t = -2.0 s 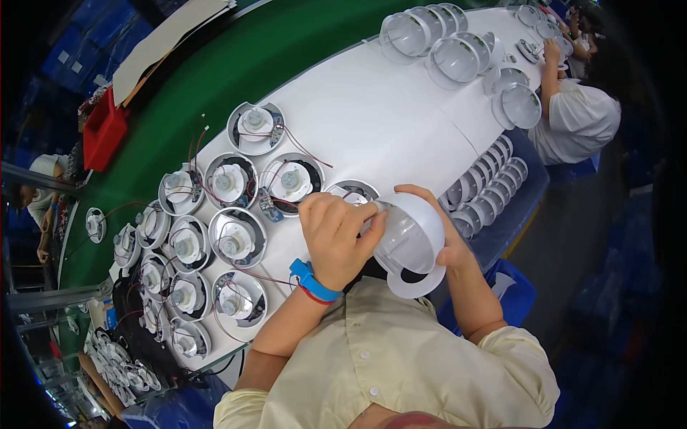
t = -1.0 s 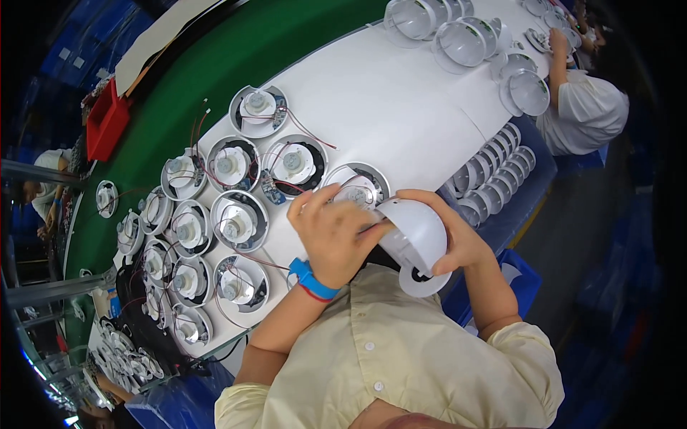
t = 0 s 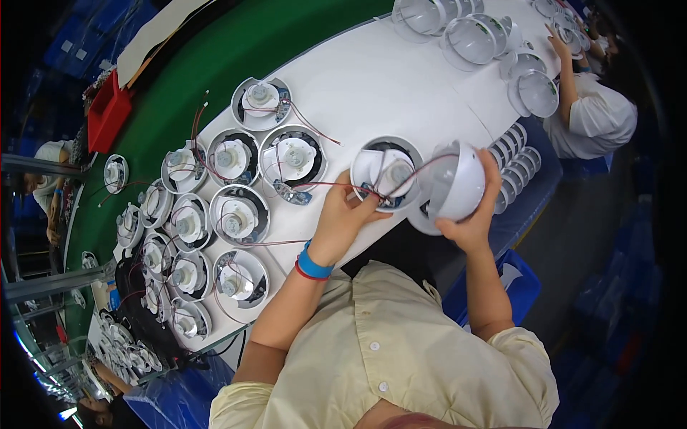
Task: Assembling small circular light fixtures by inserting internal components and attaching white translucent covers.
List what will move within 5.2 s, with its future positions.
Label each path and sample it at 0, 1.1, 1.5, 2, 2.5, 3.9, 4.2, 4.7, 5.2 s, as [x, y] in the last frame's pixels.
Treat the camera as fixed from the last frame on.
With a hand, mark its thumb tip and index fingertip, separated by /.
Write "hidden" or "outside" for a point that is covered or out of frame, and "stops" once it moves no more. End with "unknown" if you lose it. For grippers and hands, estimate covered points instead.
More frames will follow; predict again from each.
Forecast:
white translucent dome cover with ring foot: [451, 186] [429, 130] [429, 130] [429, 130] [416, 107] [439, 137] stops
round white lamp base with circuit board and wires: [386, 174] [373, 156] [372, 156] [395, 167] [375, 145] [397, 141] [415, 155] [404, 174] [373, 162]
left hand: [377, 194]/[374, 169] [382, 189]/[360, 157] [378, 189]/[359, 157] [384, 196]/[368, 158] [376, 171]/[360, 143] [396, 172]/[377, 135] [413, 204]/[384, 132] [412, 227]/[378, 127] [346, 158]/[373, 137]
right hand: [429, 218]/[478, 150] [397, 184]/[397, 176] [389, 189]/[390, 185] [453, 184]/[467, 150] [420, 146]/[422, 78] [420, 185]/[449, 102] [420, 208]/[409, 104] [417, 226]/[393, 123] [381, 223]/[401, 166]

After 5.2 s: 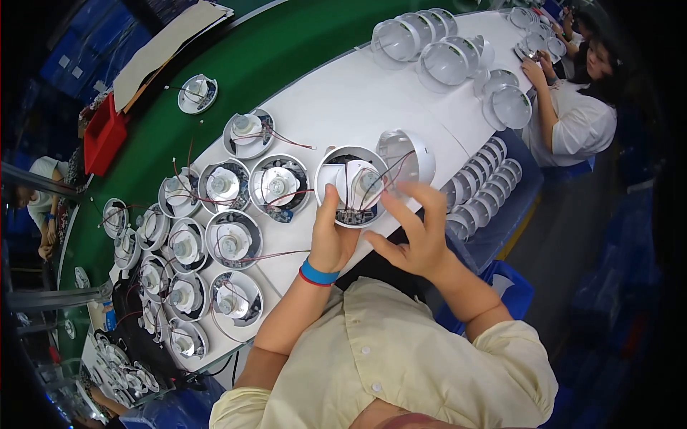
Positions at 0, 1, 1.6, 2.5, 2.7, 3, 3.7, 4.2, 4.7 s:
white translucent dome cover with ring foot: [407, 159] [407, 159] [407, 159] [392, 148] [415, 171] [394, 170] [401, 205] [375, 217] [368, 227]
round white lamp base with circuit board and wires: [352, 186] [355, 203] [352, 183] [336, 153] [336, 155] [344, 170] [368, 195] hidden hidden
left hand: [328, 184]/[353, 164] [334, 194]/[346, 160] [328, 182]/[344, 172] [342, 184]/[330, 151] [343, 182]/[320, 154] [363, 199]/[341, 167] [387, 218]/[370, 183] [342, 193]/[368, 169] [339, 188]/[375, 183]
right hand: [362, 240]/[376, 187] [361, 243]/[349, 174] [354, 244]/[364, 209] [392, 186]/[386, 117] [395, 204]/[421, 136] [368, 204]/[414, 143] [382, 232]/[429, 173] [373, 247]/[406, 184] [382, 233]/[386, 178]

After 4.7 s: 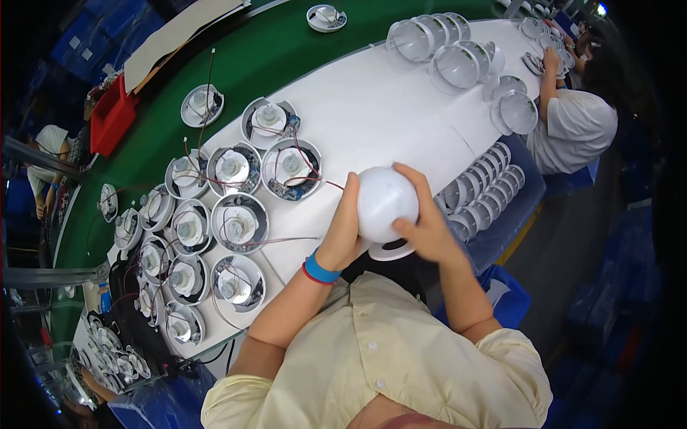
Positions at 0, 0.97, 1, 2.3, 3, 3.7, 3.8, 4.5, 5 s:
white translucent dome cover with ring foot: [385, 205] [289, 32] [285, 32] [320, 31] stops
round white lamp base with circuit board and wires: [292, 168] [292, 168] [292, 168] [342, 205] [333, 201] [335, 186] [336, 185] [331, 186] [356, 184]
left hand: [350, 174]/[385, 173] [370, 230]/[374, 209] [368, 229]/[371, 209] [342, 232]/[315, 206] [328, 222]/[311, 195] [340, 209]/[308, 175] [339, 208]/[309, 172] [336, 209]/[310, 174] [357, 212]/[351, 180]
right hand: [391, 221]/[397, 168] [289, 23]/[315, 15] [290, 25]/[316, 14] [370, 227]/[372, 224] [358, 222]/[358, 218] [363, 211]/[369, 203] [366, 216]/[369, 205] [352, 175]/[358, 172] [453, 125]/[453, 116]

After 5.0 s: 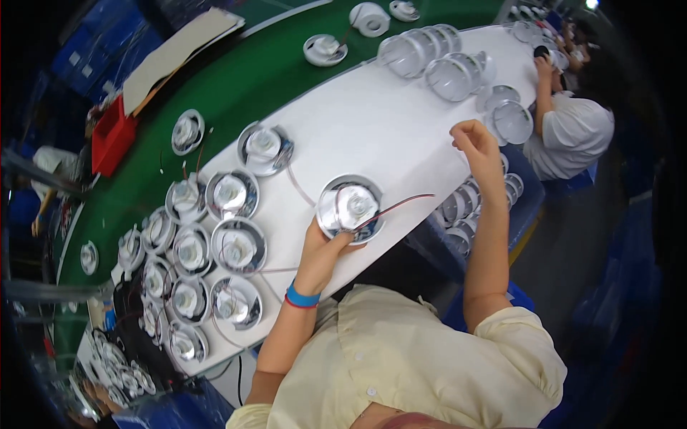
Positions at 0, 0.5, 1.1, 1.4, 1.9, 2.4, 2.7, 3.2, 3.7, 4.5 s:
round white lamp base with circuit board and wires: [350, 208] [349, 181] [342, 211] [340, 210] [340, 210] [340, 210] [340, 210] [340, 210] [340, 210] [366, 205]
white translucent dome cover with ring foot: [448, 79] [438, 84] [420, 161] [417, 156] [421, 162] [411, 237] [408, 238] [407, 236] [410, 228] [405, 220]
left hand: [353, 234]/[346, 203] [353, 209]/[344, 182] [340, 235]/[309, 201] [330, 246]/[308, 218] [395, 227]/[407, 213] [385, 218]/[383, 217] [384, 217]/[380, 217] [383, 216]/[383, 212] [342, 242]/[335, 241] [369, 228]/[353, 200]
right hand: [445, 143]/[445, 134] [457, 82]/[450, 62] [434, 194]/[437, 139] [433, 190]/[424, 122] [448, 169]/[425, 132] [451, 237]/[391, 197] [442, 238]/[390, 196] [431, 240]/[393, 197] [417, 246]/[403, 194] [390, 248]/[430, 193]

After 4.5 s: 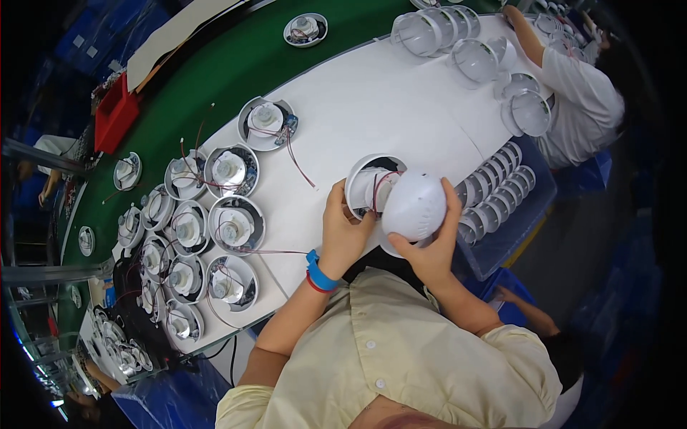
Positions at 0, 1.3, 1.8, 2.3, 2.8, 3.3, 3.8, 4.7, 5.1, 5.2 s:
white translucent dome cover with ring foot: [413, 207] [371, 203] [393, 118] [298, 44] [332, 26] stops
round white lamp base with circuit board and wires: [266, 123] [266, 123] [266, 123] [266, 123] [292, 144] [326, 172] [331, 178] [338, 174] stops
white translucent dome cover with ring foot: [527, 113] [527, 113] [527, 113] [527, 113] [527, 113] [527, 113] [527, 113] [527, 113] [511, 112] [478, 126]
left hand: [375, 211]/[360, 181] [329, 175]/[369, 174] [357, 202]/[357, 188] [355, 217]/[356, 194] [305, 191]/[299, 178] [330, 205]/[316, 180] [318, 199]/[315, 177] [353, 229]/[351, 199] [351, 178]/[350, 163] [343, 169]/[349, 162]
right hand: [395, 234]/[443, 180] [376, 218]/[385, 166] [402, 98]/[389, 95] [292, 39]/[313, 24] [314, 128]/[307, 124] [358, 210]/[355, 192] [359, 216]/[349, 199] [402, 212]/[397, 166] [534, 127]/[535, 101] [508, 139]/[506, 103]

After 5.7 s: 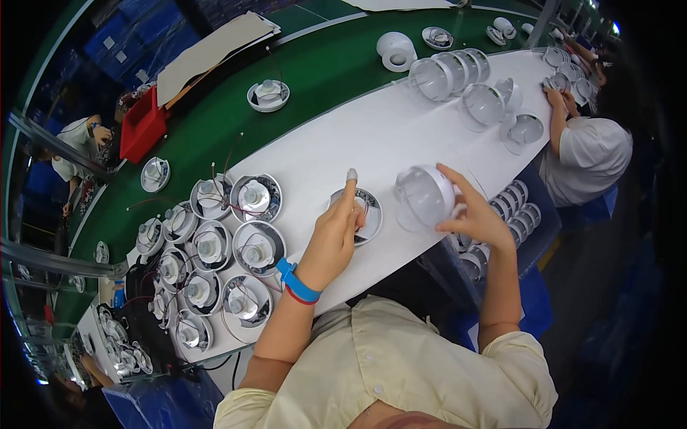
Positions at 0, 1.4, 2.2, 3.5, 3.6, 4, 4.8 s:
round white lamp base with circuit board and wires: [356, 214] [356, 214] [356, 214] [356, 214] [349, 199] [337, 185] [335, 176]
white translucent dome cover with ring foot: [425, 197] [413, 229] [414, 241] [419, 218] [419, 219] [425, 202] [416, 177]
left hand: [357, 213]/[353, 172] [386, 209]/[381, 206] [383, 225]/[388, 216] [329, 211]/[312, 190] [327, 206]/[310, 193] [316, 197]/[287, 185] [327, 191]/[313, 172]
right hand: [442, 228]/[438, 169] [444, 226]/[403, 186] [436, 242]/[402, 199] [407, 237]/[422, 183] [404, 241]/[425, 187] [412, 231]/[429, 171] [400, 208]/[433, 155]

